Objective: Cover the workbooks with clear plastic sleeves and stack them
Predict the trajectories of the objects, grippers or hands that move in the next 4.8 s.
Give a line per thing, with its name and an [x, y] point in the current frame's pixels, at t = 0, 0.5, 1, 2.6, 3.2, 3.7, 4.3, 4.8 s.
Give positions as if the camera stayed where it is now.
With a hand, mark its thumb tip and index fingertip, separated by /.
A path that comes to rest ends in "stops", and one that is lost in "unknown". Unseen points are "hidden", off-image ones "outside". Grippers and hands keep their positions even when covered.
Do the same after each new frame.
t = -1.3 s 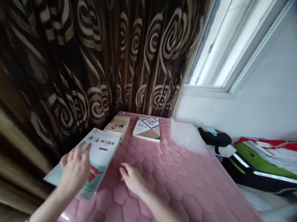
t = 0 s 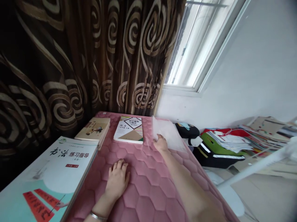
clear plastic book sleeve: [167, 133] [165, 134] [142, 171] [142, 177] [145, 182] [145, 179] [141, 184] [141, 184]
right hand: [155, 139]/[157, 134] [164, 136]/[161, 134] [141, 196]/[134, 186] unknown

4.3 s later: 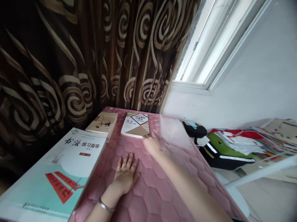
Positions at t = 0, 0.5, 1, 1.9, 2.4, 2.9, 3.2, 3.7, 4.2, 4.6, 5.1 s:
white and brown Chinese workbook: [136, 125] [136, 125] [134, 133] [145, 135] [158, 154] [173, 176] [174, 176] [177, 178] [177, 179] [178, 180] [176, 181]
right hand: [147, 140]/[145, 140] [141, 138]/[139, 135] [141, 146]/[139, 146] [160, 140]/[160, 143] unknown

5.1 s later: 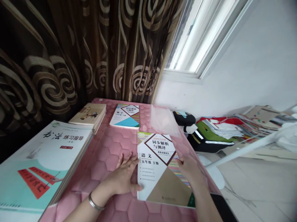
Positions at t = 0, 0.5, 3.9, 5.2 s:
clear plastic book sleeve: [136, 165] [136, 165] [134, 148] [132, 147]
white and brown Chinese workbook: [161, 166] [161, 166] [132, 181] [131, 181]
left hand: [141, 190]/[141, 159] [141, 188]/[141, 159] [130, 159]/[133, 149] [104, 152]/[105, 149]
right hand: [178, 159]/[179, 165] [178, 159]/[178, 164] [141, 178]/[136, 175] unknown

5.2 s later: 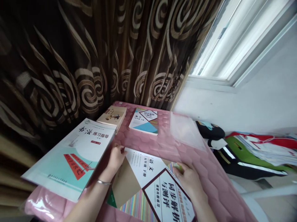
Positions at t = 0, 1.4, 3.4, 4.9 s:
clear plastic book sleeve: [154, 152] [154, 152] [154, 152] [158, 145]
white and brown Chinese workbook: [149, 185] [149, 187] [148, 180] [154, 178]
left hand: [124, 151]/[125, 149] [124, 151]/[125, 150] [124, 150]/[125, 146] [136, 129]/[134, 129]

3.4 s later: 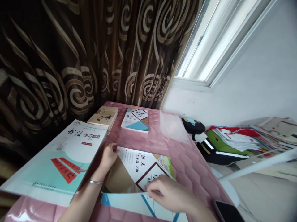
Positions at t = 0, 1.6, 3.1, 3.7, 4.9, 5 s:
clear plastic book sleeve: [145, 147] [149, 142] [144, 143] stops
left hand: [117, 150]/[118, 146] [128, 128]/[126, 128] [124, 147]/[122, 138] [123, 148]/[120, 137] [123, 147]/[120, 141] [122, 148]/[120, 144]
right hand: [152, 192]/[151, 203] [134, 159]/[135, 145] [131, 163]/[129, 155] stops

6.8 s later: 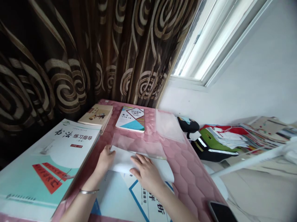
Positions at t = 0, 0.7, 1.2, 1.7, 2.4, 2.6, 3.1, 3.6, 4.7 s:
clear plastic book sleeve: [137, 146] [136, 141] [138, 138] [139, 138] stops
white and brown Chinese workbook: [135, 184] [136, 180] [138, 179] stops
left hand: [114, 152]/[113, 149] [114, 147]/[113, 147] [116, 145]/[113, 145] stops
right hand: [131, 168]/[130, 158] [159, 154]/[157, 152] [164, 151]/[167, 148] [166, 151]/[166, 149] [168, 151]/[169, 158] [168, 151]/[169, 156] [168, 151]/[169, 157] stops

